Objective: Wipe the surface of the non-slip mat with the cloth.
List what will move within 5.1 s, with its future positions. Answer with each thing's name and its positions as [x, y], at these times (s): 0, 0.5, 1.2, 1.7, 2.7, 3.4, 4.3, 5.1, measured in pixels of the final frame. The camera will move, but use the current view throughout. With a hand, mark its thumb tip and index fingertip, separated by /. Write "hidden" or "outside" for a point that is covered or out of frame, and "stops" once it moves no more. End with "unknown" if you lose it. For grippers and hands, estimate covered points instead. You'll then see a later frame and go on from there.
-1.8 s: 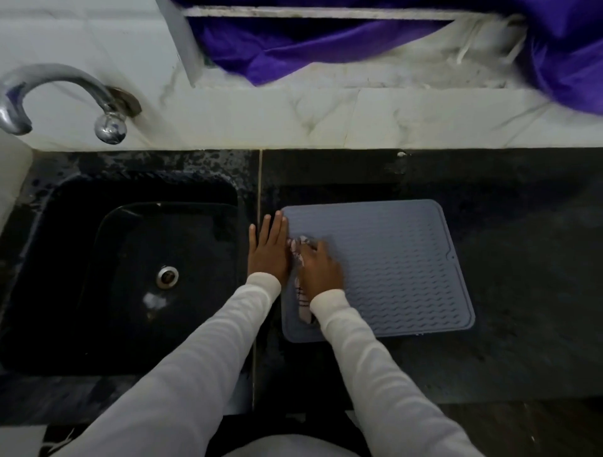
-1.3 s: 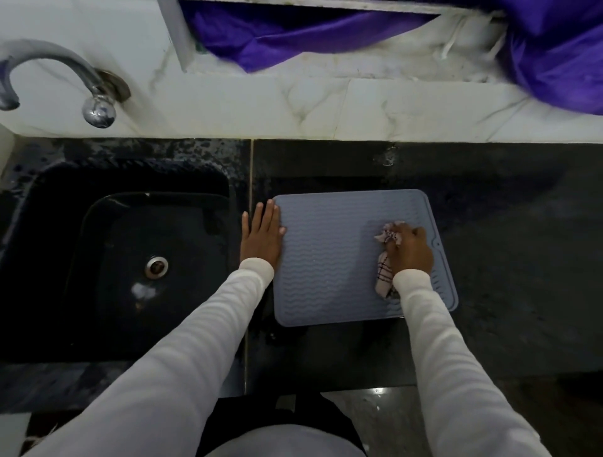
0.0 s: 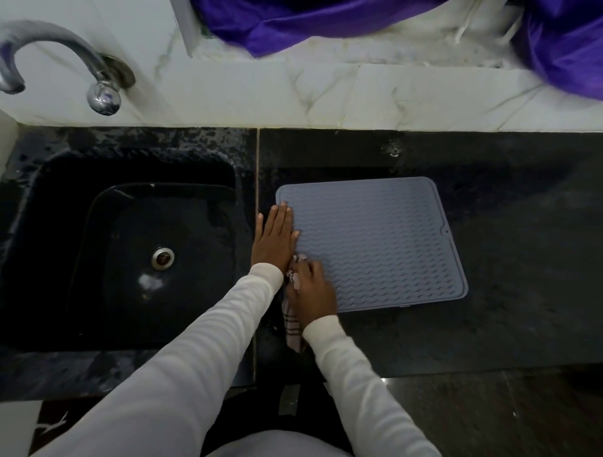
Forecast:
plaid cleaning cloth: [292, 300] [396, 293] [335, 256] [308, 214] [313, 246] [413, 242] [328, 285] [443, 273]
left hand: [294, 230]/[285, 208] [293, 230]/[286, 207] [295, 226]/[286, 204] [287, 218]/[283, 188] [300, 222]/[297, 198] [310, 225]/[304, 204] [304, 223]/[298, 201] [299, 226]/[293, 203]
right hand: [291, 281]/[297, 264] [400, 276]/[404, 261] [332, 231]/[335, 217] [306, 199]/[307, 184] [318, 229]/[317, 212] [419, 229]/[425, 211] [326, 270]/[322, 255] [443, 255]/[453, 241]

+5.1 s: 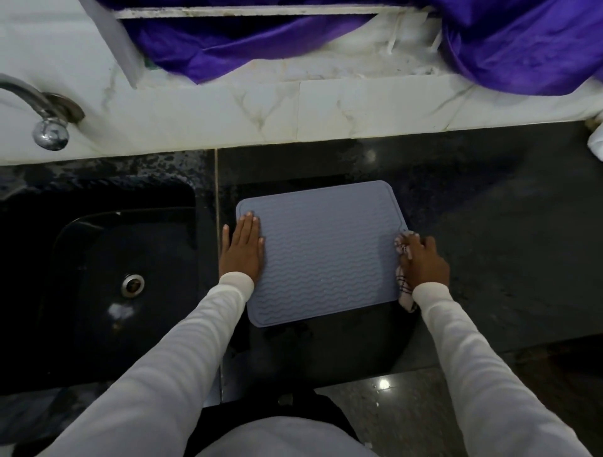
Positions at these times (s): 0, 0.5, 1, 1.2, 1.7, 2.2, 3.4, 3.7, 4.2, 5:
plaid cleaning cloth: [403, 270] [269, 307] [391, 284] [420, 275] [343, 249] [255, 226] [287, 251] [283, 267] [418, 258] [336, 289]
left hand: [259, 238]/[252, 217] [258, 238]/[253, 218] [259, 238]/[254, 218] [259, 237]/[253, 217] [260, 235]/[254, 215] [252, 234]/[239, 210] [248, 224]/[240, 206] [256, 237]/[246, 216] [256, 236]/[246, 215] [257, 246]/[249, 224]
right hand: [401, 252]/[410, 238] [266, 293]/[268, 277] [388, 265]/[392, 247] [417, 258]/[426, 241] [338, 228]/[342, 210] [252, 205]/[251, 194] [282, 229]/[284, 221] [283, 249]/[284, 237] [419, 240]/[423, 227] [330, 271]/[330, 255]

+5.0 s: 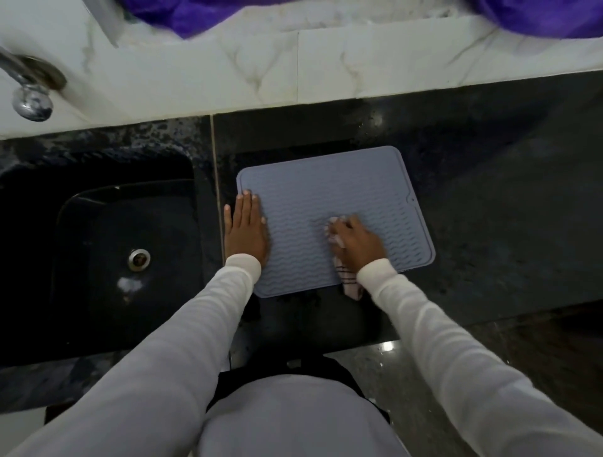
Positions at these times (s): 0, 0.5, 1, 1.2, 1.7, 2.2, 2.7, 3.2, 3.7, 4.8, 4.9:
plaid cleaning cloth: [340, 259] [417, 243] [275, 282] [306, 277] [423, 253] [290, 269] [338, 269] [376, 245] [256, 195] [386, 176] [366, 185]
left hand: [259, 219]/[249, 196] [257, 218]/[248, 195] [254, 218]/[249, 196] [253, 218]/[250, 197] [252, 218]/[248, 196] [249, 224]/[249, 194] [244, 220]/[248, 192] [247, 218]/[246, 189] [256, 203]/[241, 176] [243, 201]/[241, 175] [244, 201]/[241, 174]
right hand: [334, 242]/[334, 225] [411, 222]/[421, 207] [272, 263]/[275, 246] [302, 262]/[306, 246] [419, 235]/[428, 220] [283, 248]/[287, 232] [332, 253]/[339, 234] [371, 222]/[382, 211] [253, 172]/[253, 158] [390, 155]/[396, 148] [366, 159]/[367, 155]

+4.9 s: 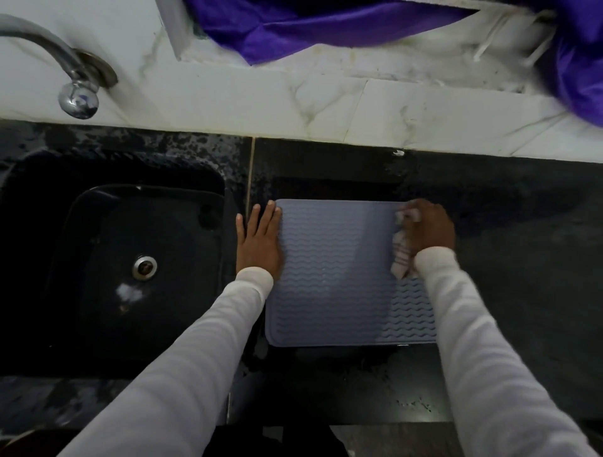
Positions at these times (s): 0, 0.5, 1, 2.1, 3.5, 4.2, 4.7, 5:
plaid cleaning cloth: [403, 243] [340, 288] [436, 286] [299, 312] [439, 301] [317, 323] [429, 313] [456, 313]
left hand: [272, 235]/[274, 206] [275, 236]/[276, 209] [274, 236]/[275, 209] [285, 270]/[282, 242] [272, 279]/[278, 245] stops
right hand: [409, 217]/[410, 213] [337, 272]/[340, 249] [439, 264]/[446, 250] [294, 290]/[293, 277] [438, 280]/[441, 265] [313, 308]/[311, 293] [426, 295]/[431, 279] [454, 293]/[461, 278]

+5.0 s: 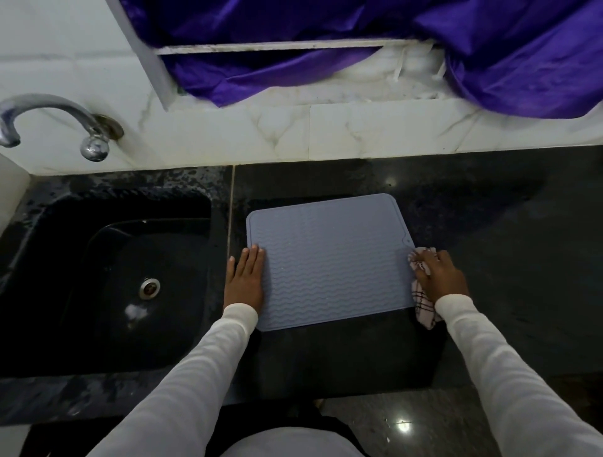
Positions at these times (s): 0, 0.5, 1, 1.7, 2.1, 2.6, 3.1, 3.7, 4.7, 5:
plaid cleaning cloth: [421, 287] [401, 294] [381, 228] [386, 249] [386, 238] [393, 263] [400, 295] [399, 343] [385, 285] [319, 241]
left hand: [254, 276]/[257, 245] [248, 269]/[254, 241] [329, 231]/[331, 206] [375, 229]/[374, 207] [380, 228]/[379, 205] [377, 229]/[379, 204] [377, 229]/[380, 204] [377, 228]/[380, 204] [333, 237]/[334, 215] [269, 243]/[261, 221]
right hand: [415, 269]/[421, 256] [397, 266]/[402, 258] [384, 202]/[388, 199] [392, 229]/[392, 215] [387, 213]/[388, 204] [397, 241]/[396, 227] [407, 278]/[407, 260] [408, 322]/[420, 301] [392, 265]/[382, 247] [310, 215]/[303, 207]

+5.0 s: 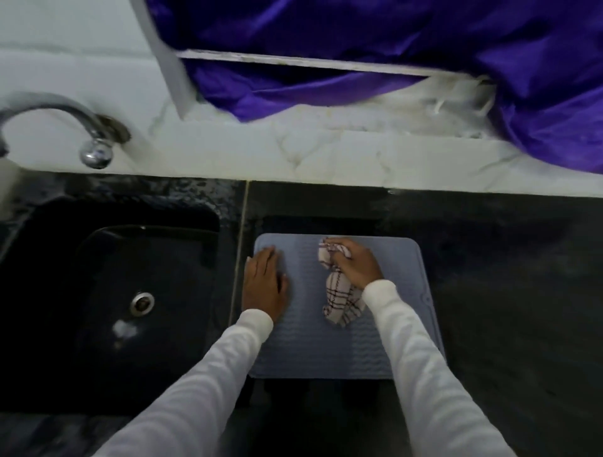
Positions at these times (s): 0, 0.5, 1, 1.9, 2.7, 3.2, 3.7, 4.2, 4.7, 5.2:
plaid cleaning cloth: [340, 284] [289, 275] [352, 273] [351, 269] [276, 292] [270, 312] [261, 340] [266, 385] [266, 397] [349, 409]
left hand: [283, 276]/[276, 250] [263, 266]/[256, 245] [263, 267]/[255, 246] [259, 260]/[259, 243] [258, 254]/[263, 236] [254, 259]/[260, 237] [254, 259]/[256, 234] [253, 260]/[255, 234] [271, 296]/[267, 270] [273, 302]/[266, 276]
right hand: [333, 253]/[326, 243] [276, 246]/[269, 233] [356, 246]/[353, 237] [343, 243]/[341, 240] [259, 258]/[263, 241] [259, 303]/[259, 285] [257, 341]/[260, 314] [260, 397]/[257, 359] [255, 392]/[260, 383] [338, 407]/[330, 376]

